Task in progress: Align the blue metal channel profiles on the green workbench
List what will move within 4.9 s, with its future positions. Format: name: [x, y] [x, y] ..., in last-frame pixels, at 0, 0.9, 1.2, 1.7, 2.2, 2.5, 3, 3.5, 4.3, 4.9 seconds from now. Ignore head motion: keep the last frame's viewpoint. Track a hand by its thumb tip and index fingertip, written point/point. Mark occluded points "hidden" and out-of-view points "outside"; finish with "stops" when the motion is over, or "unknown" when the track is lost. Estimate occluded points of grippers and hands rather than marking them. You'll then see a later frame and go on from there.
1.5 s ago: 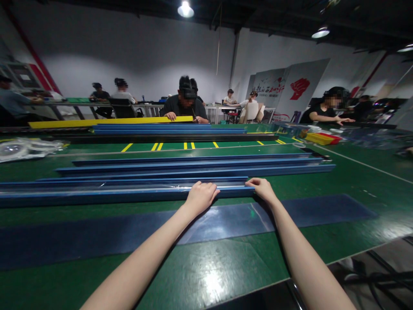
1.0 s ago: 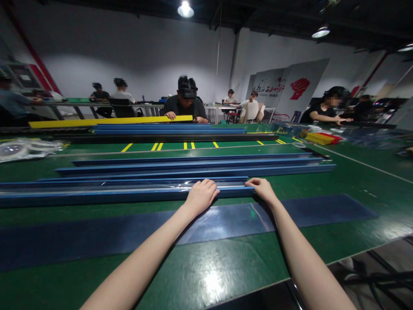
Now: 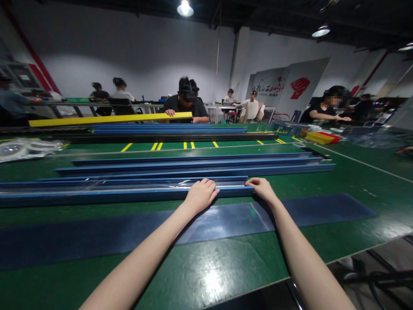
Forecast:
left hand: [219, 191]/[215, 190] [217, 190]/[211, 189] [217, 191]/[211, 189] [217, 191]/[212, 189] [217, 191]/[212, 190] [217, 190]/[212, 190] [217, 191]/[211, 190] [217, 191]/[212, 190] [206, 195]/[202, 192] [204, 194]/[201, 192]
right hand: [247, 184]/[246, 187] [247, 183]/[246, 187] [247, 184]/[246, 187] [248, 183]/[248, 186] [248, 183]/[247, 186] [248, 183]/[247, 186] [236, 183]/[241, 191] [232, 190]/[238, 191] [224, 189]/[226, 191] [236, 188]/[237, 190]

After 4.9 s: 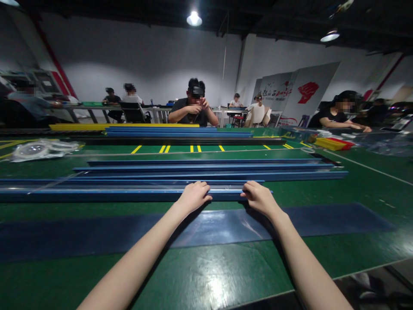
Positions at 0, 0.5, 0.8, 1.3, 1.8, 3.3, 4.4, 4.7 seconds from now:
long blue metal channel profile: [132, 195] [134, 195] [134, 194] [134, 194] [134, 194] [133, 195] [123, 192] [121, 193]
left hand: [211, 198]/[208, 196] [211, 198]/[208, 196] [211, 198]/[208, 196] [211, 198]/[207, 196] [211, 198]/[207, 196] [211, 198]/[209, 194] [198, 196]/[193, 192] [198, 196]/[192, 192]
right hand: [244, 193]/[244, 195] [231, 196]/[240, 197] [232, 195]/[239, 196] [232, 195]/[238, 196] [232, 195]/[237, 195] [228, 196]/[229, 192] [215, 197]/[220, 195] [214, 197]/[215, 193]

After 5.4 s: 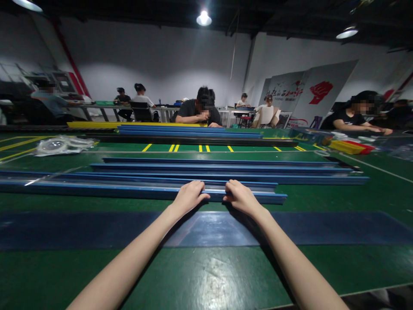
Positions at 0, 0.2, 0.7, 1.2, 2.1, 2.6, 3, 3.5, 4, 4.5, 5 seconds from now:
long blue metal channel profile: [138, 190] [137, 190] [144, 190] [147, 190] stops
right hand: [227, 197]/[227, 195] [227, 197]/[227, 194] [240, 197]/[241, 196] [241, 198]/[244, 195] [230, 198]/[232, 196] [230, 198]/[231, 195] [230, 198]/[231, 194] [230, 198]/[228, 193] [231, 200]/[227, 192] [226, 197]/[228, 196] [227, 195]/[230, 196]

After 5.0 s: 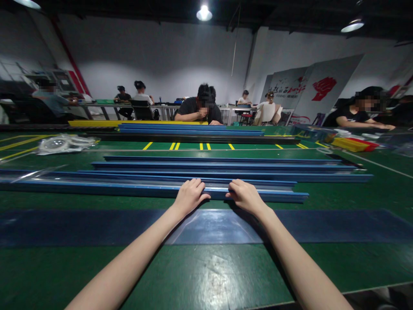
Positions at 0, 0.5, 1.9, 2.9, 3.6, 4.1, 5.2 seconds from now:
long blue metal channel profile: [149, 190] [150, 190] [160, 191] [170, 191] [169, 191] [172, 191] [173, 191]
right hand: [228, 193]/[231, 194] [229, 193]/[231, 194] [228, 196]/[234, 193] [246, 193]/[250, 193] [235, 192]/[243, 193] [239, 192]/[247, 194] unknown

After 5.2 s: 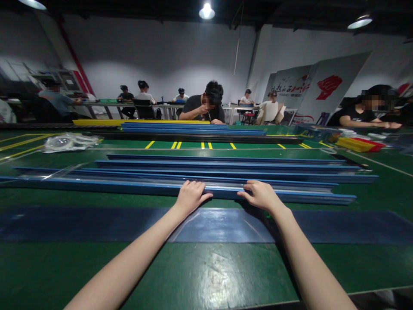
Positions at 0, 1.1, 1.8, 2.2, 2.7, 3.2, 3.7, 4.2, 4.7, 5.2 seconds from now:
long blue metal channel profile: [174, 189] [174, 190] [174, 190] [174, 190] [174, 190] [174, 190] [184, 189] [190, 189] [187, 190] [192, 190]

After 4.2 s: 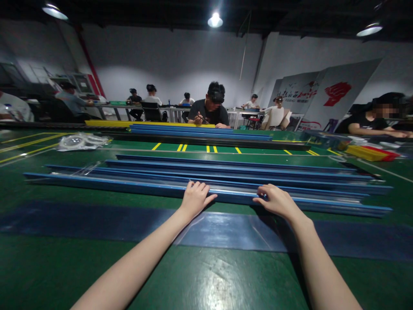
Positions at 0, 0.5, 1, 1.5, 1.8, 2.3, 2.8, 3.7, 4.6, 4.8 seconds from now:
long blue metal channel profile: [196, 192] [193, 193] [197, 194] [211, 194] [210, 195] [209, 195] [220, 194] stops
right hand: [255, 197]/[260, 198] [233, 199]/[237, 197] [237, 198]/[242, 197] [251, 199]/[257, 199] [242, 198]/[249, 199] [236, 196]/[243, 198] [247, 195]/[254, 200] [243, 198]/[249, 198] stops

